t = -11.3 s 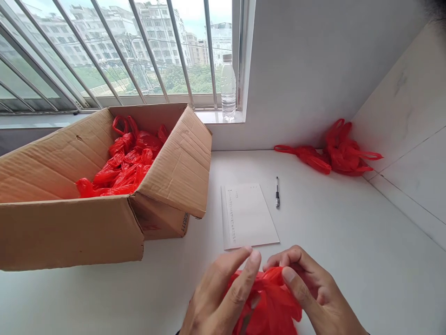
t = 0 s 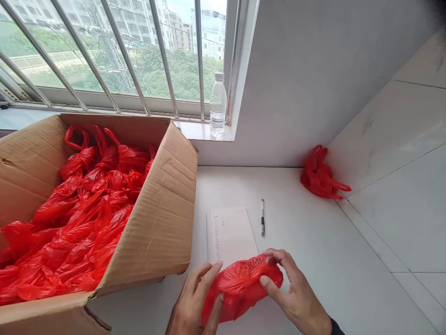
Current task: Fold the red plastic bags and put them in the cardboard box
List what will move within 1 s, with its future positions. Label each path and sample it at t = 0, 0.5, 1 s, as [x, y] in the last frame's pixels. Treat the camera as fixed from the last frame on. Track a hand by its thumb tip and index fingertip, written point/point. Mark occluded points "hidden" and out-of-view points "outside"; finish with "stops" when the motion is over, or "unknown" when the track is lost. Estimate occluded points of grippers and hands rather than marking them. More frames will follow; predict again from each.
red plastic bag: [242, 285] [248, 284] [252, 287]
left hand: [216, 291]/[221, 268] [215, 296]/[220, 271] [225, 298]/[223, 269]
right hand: [267, 274]/[264, 262] [287, 265]/[283, 259] [292, 273]/[286, 277]

